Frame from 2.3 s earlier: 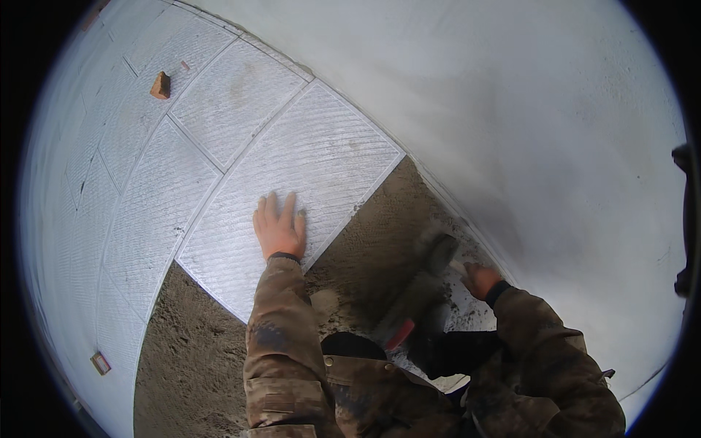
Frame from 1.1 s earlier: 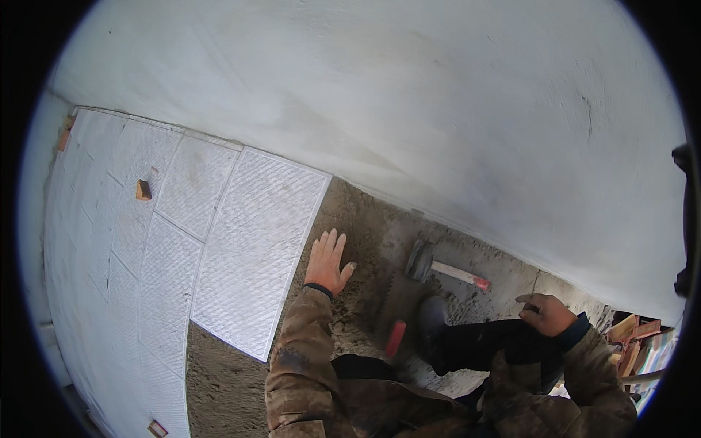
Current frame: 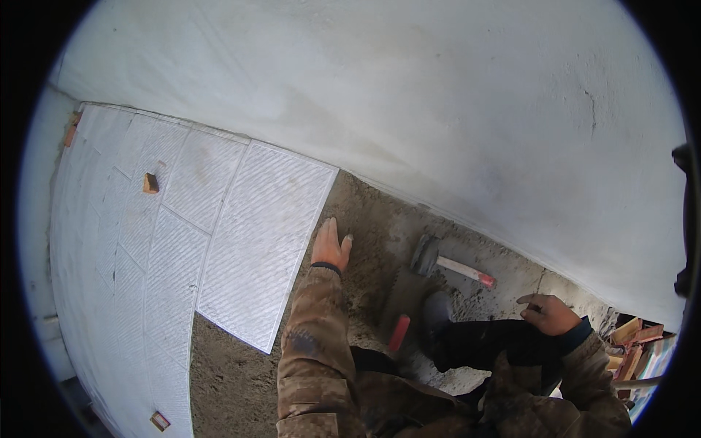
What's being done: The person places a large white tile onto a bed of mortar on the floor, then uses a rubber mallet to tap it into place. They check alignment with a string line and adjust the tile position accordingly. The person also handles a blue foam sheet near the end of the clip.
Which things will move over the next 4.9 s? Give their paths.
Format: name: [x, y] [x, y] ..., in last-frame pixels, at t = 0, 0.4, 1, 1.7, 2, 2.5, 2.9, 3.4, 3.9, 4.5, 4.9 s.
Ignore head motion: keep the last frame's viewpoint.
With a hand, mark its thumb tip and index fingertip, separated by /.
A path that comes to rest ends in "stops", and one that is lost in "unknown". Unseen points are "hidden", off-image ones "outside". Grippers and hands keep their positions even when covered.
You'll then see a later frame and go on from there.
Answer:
left hand: [349, 239]/[332, 218] [344, 251]/[332, 227] [344, 277]/[327, 256] [331, 259]/[315, 237] [341, 275]/[329, 249] [333, 310]/[316, 285] [330, 336]/[337, 325] [332, 366]/[329, 353] [359, 347]/[353, 324] [359, 343]/[358, 324] [369, 352]/[366, 326]
right hand: [525, 315]/[522, 303] [525, 315]/[519, 303] [524, 315]/[521, 303] [522, 314]/[519, 302] [524, 316]/[520, 304] [524, 314]/[521, 302] [521, 312]/[517, 300] [515, 309]/[509, 296] stops

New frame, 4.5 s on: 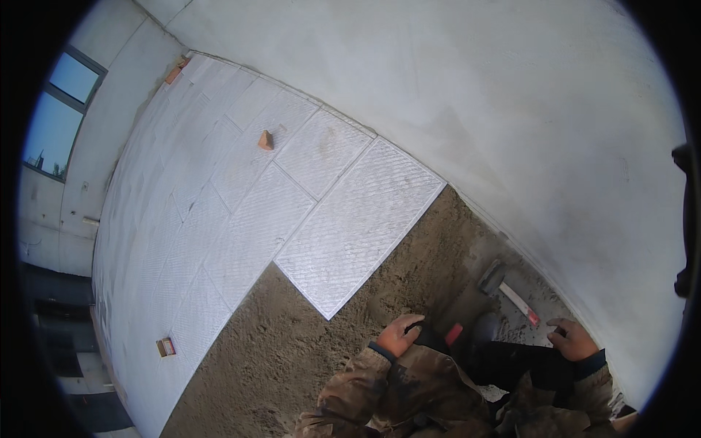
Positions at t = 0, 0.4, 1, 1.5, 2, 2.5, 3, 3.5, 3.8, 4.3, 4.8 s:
left hand: [417, 332]/[421, 316] [425, 340]/[431, 317] [479, 352]/[488, 336] [473, 344]/[478, 328] [443, 330]/[448, 315] [412, 299]/[416, 283] [441, 377]/[439, 370] [410, 421]/[410, 418] outside outside outside
right hand: [551, 338]/[550, 326] [550, 337]/[550, 324] [537, 343]/[539, 327] [534, 343]/[535, 328] [529, 340]/[528, 326] [512, 348]/[510, 339] [498, 362]/[501, 360] [554, 380]/[553, 377] [582, 389]/[583, 388] [596, 333]/[597, 340] [553, 404]/[549, 392]

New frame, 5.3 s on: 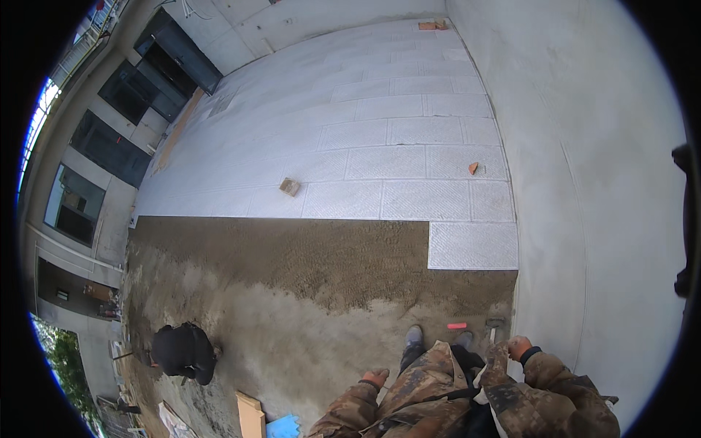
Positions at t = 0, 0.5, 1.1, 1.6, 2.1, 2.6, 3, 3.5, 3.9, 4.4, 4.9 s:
left hand: [387, 370]/[387, 371] [387, 358]/[387, 359] [330, 340]/[332, 343] [353, 335]/[355, 338] [370, 319]/[372, 320] [361, 296]/[362, 298] [391, 312]/[391, 314] [406, 306]/[407, 307] [393, 294]/[395, 296] [391, 290]/[394, 291] [393, 284]/[396, 286]
right hand: [506, 345]/[506, 350] [514, 348]/[514, 354] [469, 341]/[471, 346] [475, 325]/[475, 329] [485, 294]/[487, 297] [465, 292]/[469, 291] [462, 245]/[468, 240] [448, 200]/[452, 192] [448, 190]/[447, 183] [449, 190]/[448, 187] [449, 193]/[449, 192]

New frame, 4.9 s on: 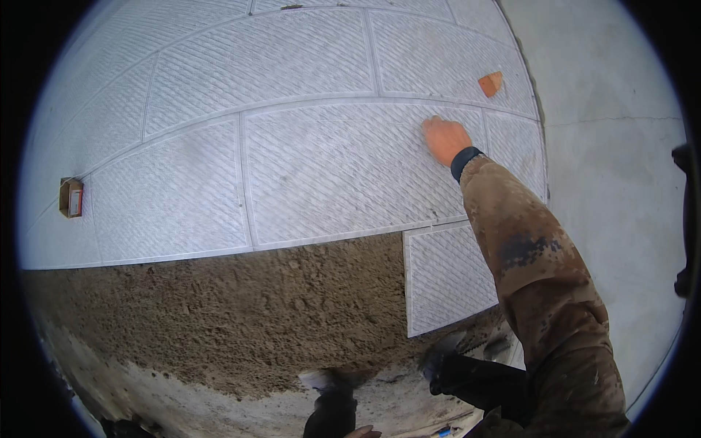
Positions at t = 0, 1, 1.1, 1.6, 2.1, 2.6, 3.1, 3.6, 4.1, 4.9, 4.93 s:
thin white string line: [425, 120] [454, 114] [475, 101] hidden hidden hidden hidden hidden hidden hidden hidden
left hand: outside/[369, 428] [388, 421]/[391, 410] [390, 415]/[391, 406] outside unknown
right hand: [433, 134]/[432, 131] [458, 121]/[461, 121] [482, 109]/[485, 109] unknown

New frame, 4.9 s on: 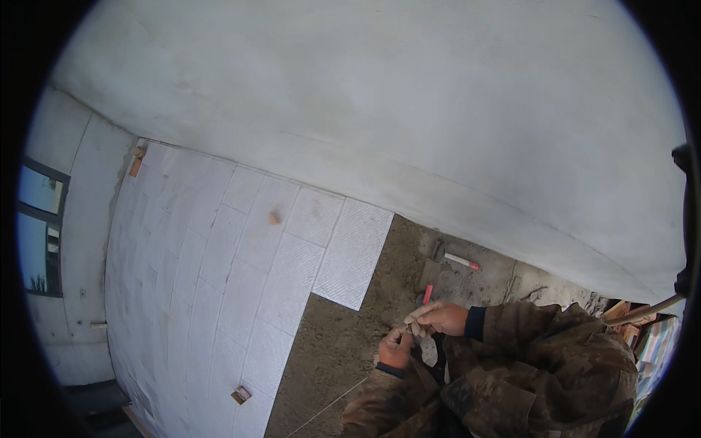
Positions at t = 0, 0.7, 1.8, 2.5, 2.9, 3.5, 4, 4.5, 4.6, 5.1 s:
thin white string line: [345, 394] [341, 384] [401, 309] [388, 268] [387, 260] [385, 254] [386, 250] stops
left hand: [408, 332]/[413, 331] [407, 336]/[408, 327] [390, 334]/[390, 330] [381, 292]/[380, 290] [378, 286]/[378, 284] [370, 278]/[370, 277] [357, 267]/[356, 263] stops
right hand: [417, 317]/[405, 320] [411, 314]/[405, 306] [421, 259]/[417, 260] [400, 221]/[401, 224] [397, 217]/[397, 219] [397, 219]/[398, 218] [395, 223]/[397, 218] [393, 226]/[394, 224] [396, 222]/[395, 221] [395, 217]/[396, 217]

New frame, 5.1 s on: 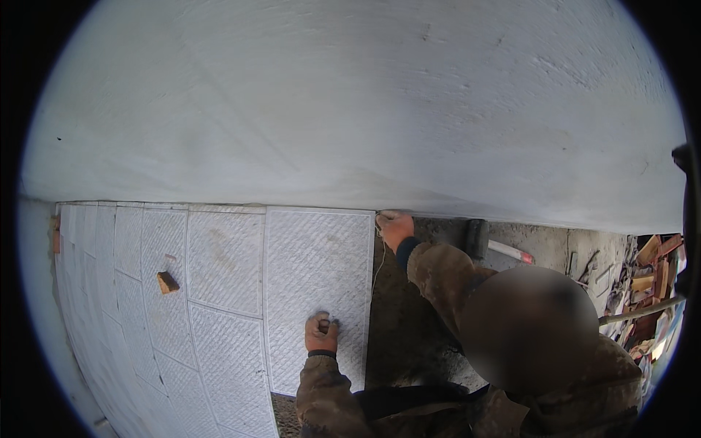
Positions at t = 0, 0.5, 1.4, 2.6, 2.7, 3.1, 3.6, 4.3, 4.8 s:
left hand: [335, 323]/[327, 317] [337, 325]/[327, 318] [339, 327]/[329, 319] [347, 323]/[330, 314] [369, 320]/[350, 307] [378, 288]/[368, 284] [370, 289]/[366, 291] [366, 295]/[360, 296] [371, 296]/[368, 296]

